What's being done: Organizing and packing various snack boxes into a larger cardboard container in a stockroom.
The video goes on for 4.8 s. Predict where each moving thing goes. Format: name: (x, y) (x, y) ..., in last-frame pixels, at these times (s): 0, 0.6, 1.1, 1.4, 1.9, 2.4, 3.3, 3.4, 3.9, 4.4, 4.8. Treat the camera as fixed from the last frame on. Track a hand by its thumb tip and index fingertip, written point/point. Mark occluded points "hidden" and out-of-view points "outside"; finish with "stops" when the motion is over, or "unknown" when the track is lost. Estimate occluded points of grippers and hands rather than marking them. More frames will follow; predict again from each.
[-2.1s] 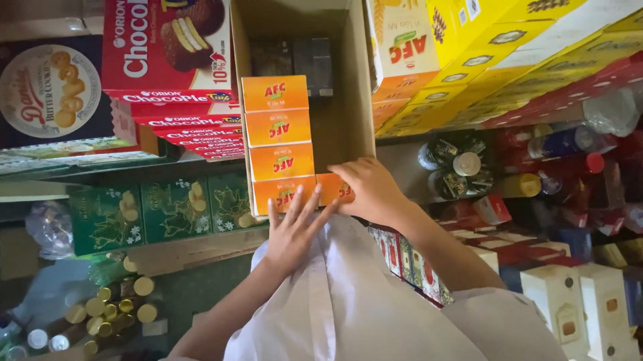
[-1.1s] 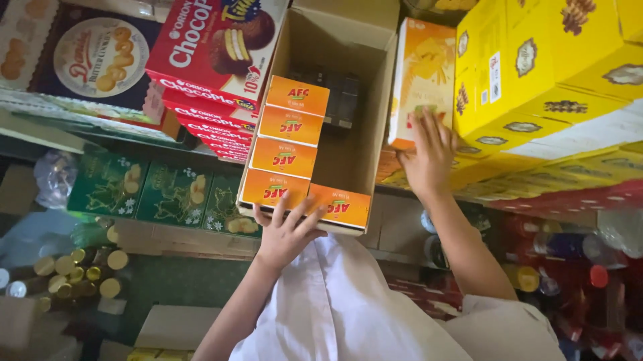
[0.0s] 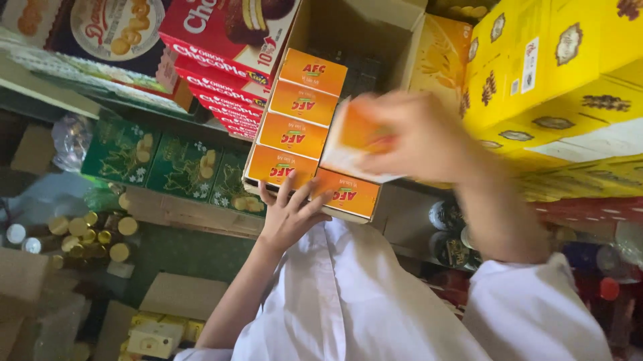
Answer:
orange AFC cracker box: (364, 138) (362, 150) (358, 176) stops
orange AFC cracker box: (440, 65) (440, 65) (448, 78) (453, 78) (471, 127) (359, 145) (363, 148) stops
orange AFC cracker box: hidden hidden hidden hidden (456, 59) (456, 59) (435, 105) (434, 103) (517, 71) (458, 65) (411, 74)
left hand: (335, 215)/(330, 191) (338, 195)/(376, 162) (340, 218)/(364, 182) (337, 224)/(368, 178) (343, 228)/(370, 180) (336, 231)/(364, 187) (339, 238)/(372, 185) (340, 239)/(372, 186) (342, 238)/(377, 184) (347, 227)/(377, 175) (350, 229)/(375, 172)
right hand: (364, 166)/(360, 103) (403, 125)/(412, 94) (413, 140)/(426, 109) (429, 123)/(456, 92) (498, 179)/(530, 108) (348, 150)/(353, 107) (401, 153)/(416, 117) (401, 154)/(417, 114) (492, 93)/(563, 62) (484, 46)/(496, 24) (404, 72)/(392, 25)

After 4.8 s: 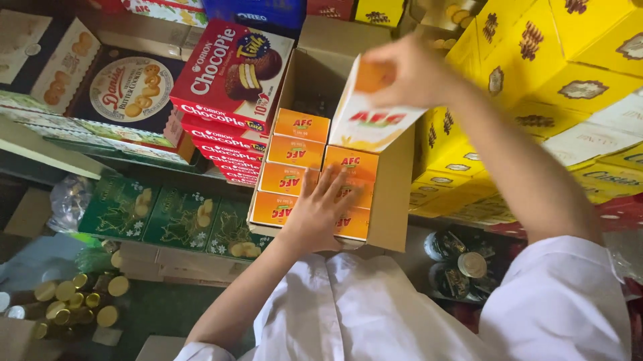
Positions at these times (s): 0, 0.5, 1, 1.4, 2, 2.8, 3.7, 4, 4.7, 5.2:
open cardboard carton: (323, 145) (323, 145) (323, 145) (328, 148) (327, 145) (322, 143) (323, 164) (323, 156) stops
orange AFC cracker box: (374, 102) (353, 128) (345, 138) stops
yellow wafer box: hidden hidden outside outside (622, 11) (288, 78) (290, 97) (290, 97) (297, 102) (300, 101)
yellow wafer box: hidden hidden (547, 43) (547, 43) (547, 43) (547, 43) (546, 33) (627, 25) (379, 124) (359, 114)
left hand: (344, 245)/(360, 189) (340, 243)/(361, 184) (342, 244)/(335, 192) (342, 252)/(303, 204) (317, 245)/(313, 218) (294, 250)/(311, 213) (305, 259)/(319, 238) (305, 247)/(317, 226) (310, 122)/(313, 82) (337, 121)/(338, 90)
right hand: (370, 103)/(357, 72) (338, 153)/(347, 109) (341, 176)/(359, 132) (433, 126)/(497, 75) (586, 112)/outside (262, 88)/(281, 49) (507, 92)/(581, 37) (574, 88)/outside (383, 150)/(396, 86) (323, 149)/(346, 77)

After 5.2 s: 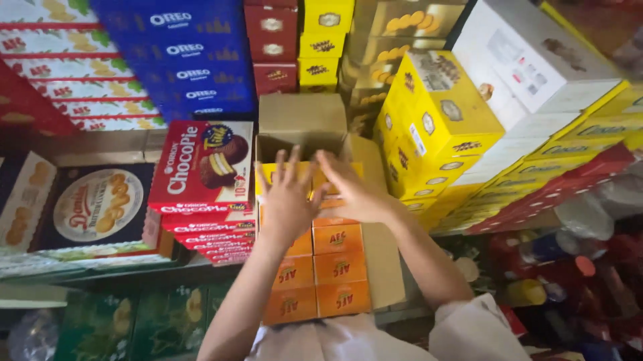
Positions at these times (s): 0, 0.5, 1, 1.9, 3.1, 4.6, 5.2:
yellow wafer box: (445, 105) (437, 100) (414, 106) (288, 135) (276, 136) (283, 163) (283, 164)
yellow wafer box: (422, 145) (422, 145) (422, 145) (422, 145) (421, 125) (343, 182) (343, 182)
yellow wafer box: hidden hidden hidden (406, 165) (406, 165) (406, 165) (412, 128)
left hand: (323, 190)/(316, 165) (339, 202)/(335, 167) (336, 203)/(332, 165) (304, 179)/(242, 145) (311, 174)/(309, 147) (336, 189)/(314, 154) (340, 182)/(312, 151)
right hand: (318, 217)/(321, 155) (438, 152)/(452, 127) (412, 160)/(429, 117) (272, 158)/(262, 117) (426, 183)/(431, 135) (379, 149)/(391, 116) (411, 173)/(432, 149)

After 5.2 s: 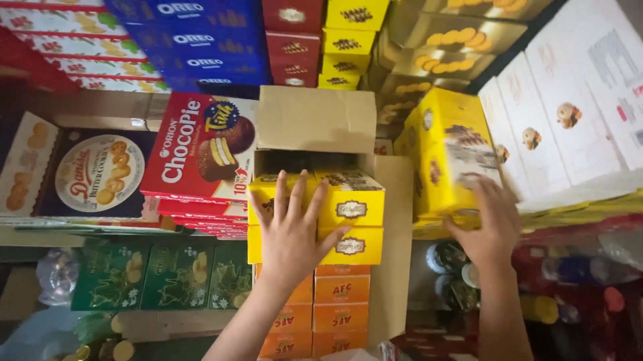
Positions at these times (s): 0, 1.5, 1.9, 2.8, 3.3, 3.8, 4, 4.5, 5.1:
open cardboard carton: (315, 253) (315, 253) (315, 253) (315, 253) (315, 253) (315, 253) (311, 270) (319, 253) (312, 235)
yellow wafer box: (284, 201) (271, 242) (271, 242) (271, 242) (271, 242) (271, 242) (271, 242) (271, 242) hidden
yellow wafer box: (459, 155) (293, 128) (282, 159) (377, 170) (480, 162) (497, 263) (481, 278) (328, 248) (323, 137)
left hand: (352, 229)/(324, 181) (351, 255)/(331, 209) (352, 248)/(338, 203) (350, 250)/(335, 205) (349, 251)/(329, 205) (227, 311)/(233, 301) (258, 322)/(274, 320) (258, 298)/(277, 296) (246, 292)/(268, 283)
right hand: (445, 210)/(480, 189) (298, 96)/(291, 44) (274, 181)/(269, 107) (437, 195)/(453, 141) (588, 233)/(602, 175) (498, 292)/(467, 263) (479, 290)/(453, 258) (399, 224)/(415, 201) (393, 121)/(400, 121)

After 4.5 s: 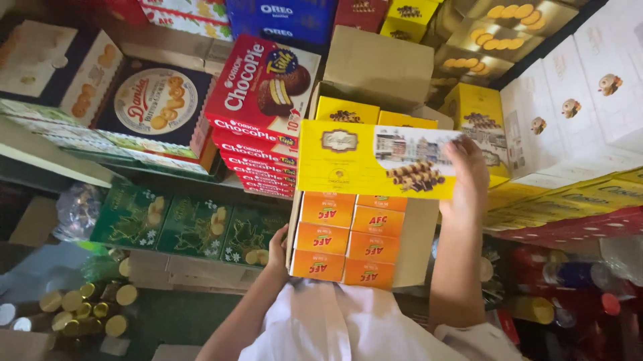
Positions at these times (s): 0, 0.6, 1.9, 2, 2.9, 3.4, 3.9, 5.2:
open cardboard carton: (357, 186) (360, 159) (361, 183) stops
yellow wafer box: (380, 160) (385, 70) stops
white coconut cookie box: (615, 75) (615, 75) (615, 75) outside (593, 117) (372, 165) (372, 149) (371, 145)
white coconut cookie box: (572, 107) (572, 107) (572, 107) (572, 107) (572, 107) (572, 107) (572, 107) (573, 159)
left hand: (290, 226)/(305, 230) (287, 209)/(305, 209) (264, 224)/(260, 217) (263, 223)/(241, 204) (341, 240)/(311, 173) (290, 136)/(290, 113) (291, 116)/(276, 99) (306, 164)/(293, 132)
right hand: (448, 142)/(459, 133) (449, 62)/(452, 68) (574, 88)/(610, 83) (618, 88)/outside outside (448, 149)/(445, 150) (472, 139)/(461, 142) (622, 210)/outside

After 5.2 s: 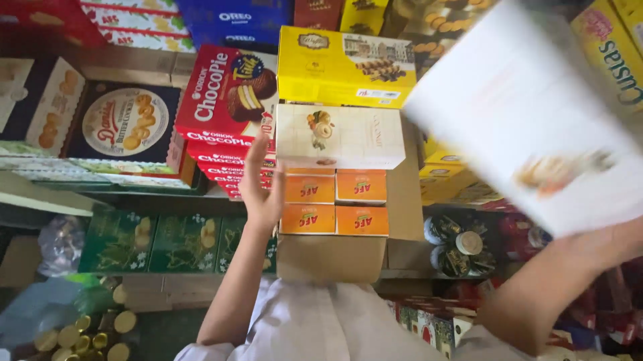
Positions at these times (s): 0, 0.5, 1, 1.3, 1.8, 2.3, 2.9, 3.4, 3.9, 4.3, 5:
white coconut cookie box: (340, 136) (340, 136) (340, 136) (340, 136) (345, 142) (351, 141) (351, 128) (346, 101) stops
white coconut cookie box: (532, 125) (345, 212) (352, 214) (332, 202) (337, 197) (336, 189) (346, 172) (350, 140) (349, 146) stops
left hand: (281, 164)/(265, 134) (265, 201)/(261, 166) (304, 248)/(281, 175) (266, 205)/(258, 171) (238, 178)/(256, 158) (302, 215)/(256, 163) (307, 179)/(299, 121) (324, 157)/(279, 96) (309, 172)/(260, 117) (296, 193)/(271, 160) (286, 216)/(279, 197)
right hand: (582, 167)/(601, 171) (419, 181)/(413, 174) (443, 188)/(427, 181) (397, 176)/(418, 139) (373, 181)/(395, 123) (379, 139)/(389, 128) (395, 209)/(399, 145) (378, 166)/(401, 111) (485, 129)/(536, 116) (536, 112)/(588, 100) (582, 105)/(628, 107)

